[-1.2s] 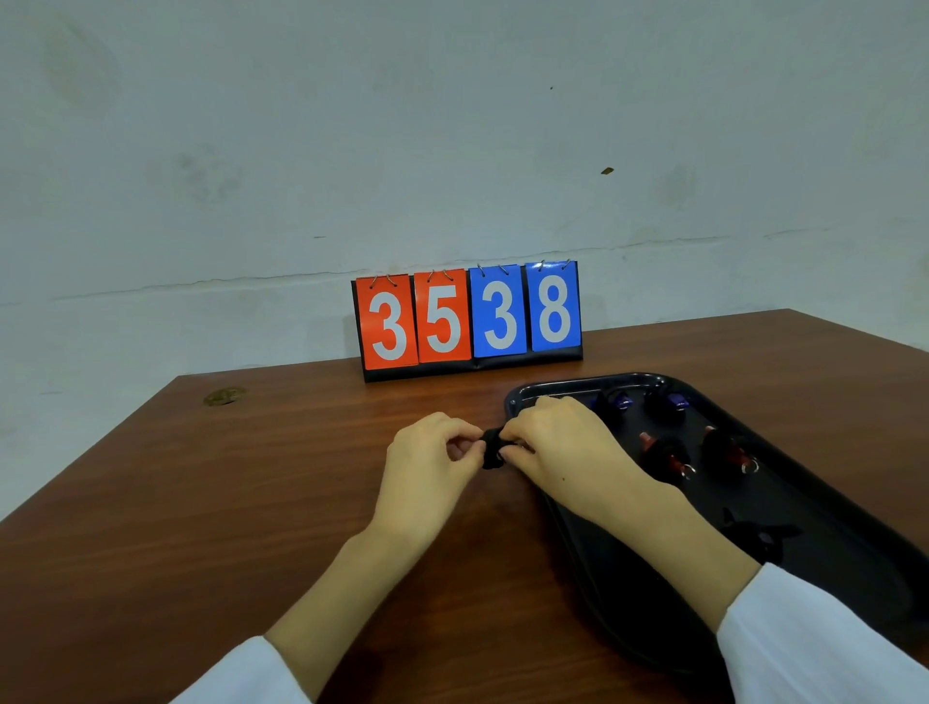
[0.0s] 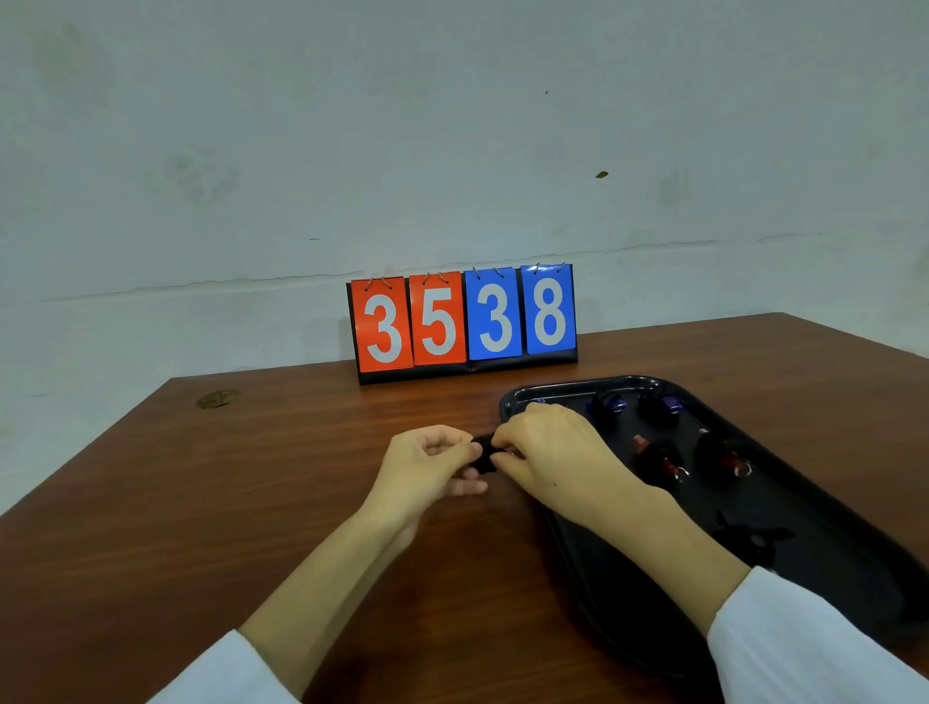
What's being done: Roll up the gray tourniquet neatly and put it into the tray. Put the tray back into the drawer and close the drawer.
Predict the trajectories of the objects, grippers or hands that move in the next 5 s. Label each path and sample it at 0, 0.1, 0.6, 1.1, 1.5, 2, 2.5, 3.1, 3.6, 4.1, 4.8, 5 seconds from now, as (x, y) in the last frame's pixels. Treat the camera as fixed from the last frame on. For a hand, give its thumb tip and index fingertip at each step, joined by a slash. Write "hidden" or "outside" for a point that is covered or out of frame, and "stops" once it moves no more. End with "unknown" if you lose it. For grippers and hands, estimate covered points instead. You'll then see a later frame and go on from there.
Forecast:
black tourniquet with gray buckle: (485, 453) (483, 454) (467, 473) (483, 444) (636, 464) (851, 529) (841, 525) (819, 512) hidden hidden hidden hidden
black plastic tray: (705, 511) (705, 511) (705, 511) (705, 511) (705, 511) (705, 511) (705, 511) (705, 511) (671, 510) (732, 538) outside hidden
left hand: (480, 447)/(485, 448) (471, 451)/(476, 443) (467, 435)/(465, 415) (486, 446)/(494, 422) (642, 450)/(608, 392) (727, 572)/(705, 478) (705, 593)/(694, 514) (738, 607)/(695, 503) (521, 468)/(514, 477) (573, 480)/(568, 494) outside outside
right hand: (482, 442)/(484, 441) (479, 442)/(480, 439) (470, 461)/(476, 461) (489, 429)/(486, 439) (610, 480)/(570, 407) (825, 530)/(843, 478) (815, 505)/(815, 461) (788, 493)/(779, 457) (760, 452)/(754, 448) (848, 473)/(827, 462) outside unknown

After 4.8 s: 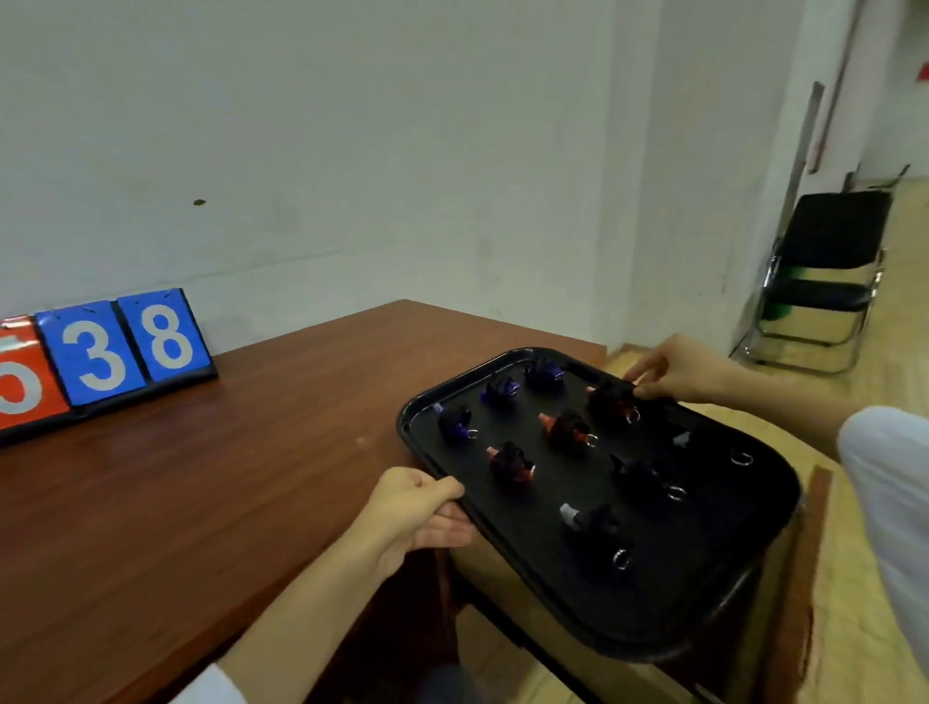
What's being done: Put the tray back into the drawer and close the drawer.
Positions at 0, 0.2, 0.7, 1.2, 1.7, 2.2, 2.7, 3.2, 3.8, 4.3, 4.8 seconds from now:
black plastic tray: (598, 482) (682, 512) (719, 557) (648, 531) (620, 529) (612, 549) (615, 570) (618, 572) (620, 553) (620, 553) hidden
wooden desk drawer: (653, 602) (653, 602) (653, 602) (653, 602) (653, 602) (653, 602) (653, 602) (653, 602) (640, 573) (577, 527) (537, 477)
left hand: (465, 489)/(466, 504) (548, 517)/(541, 527) (594, 566)/(589, 574) (553, 548)/(550, 554) (552, 551)/(552, 558) (570, 559)/(538, 556) (585, 582)/(548, 582) (593, 553)/(569, 556) (816, 630)/(820, 569) (670, 536)/(686, 494) (547, 497)/(567, 457)
right hand: (636, 394)/(625, 383) (708, 422)/(694, 408) (738, 470)/(721, 458) (669, 462)/(656, 451) (646, 464)/(634, 451) (646, 479)/(627, 482) (646, 496)/(640, 502) (650, 500)/(642, 489) (797, 603)/(788, 616) (659, 531)/(659, 532) (552, 482)/(563, 487)

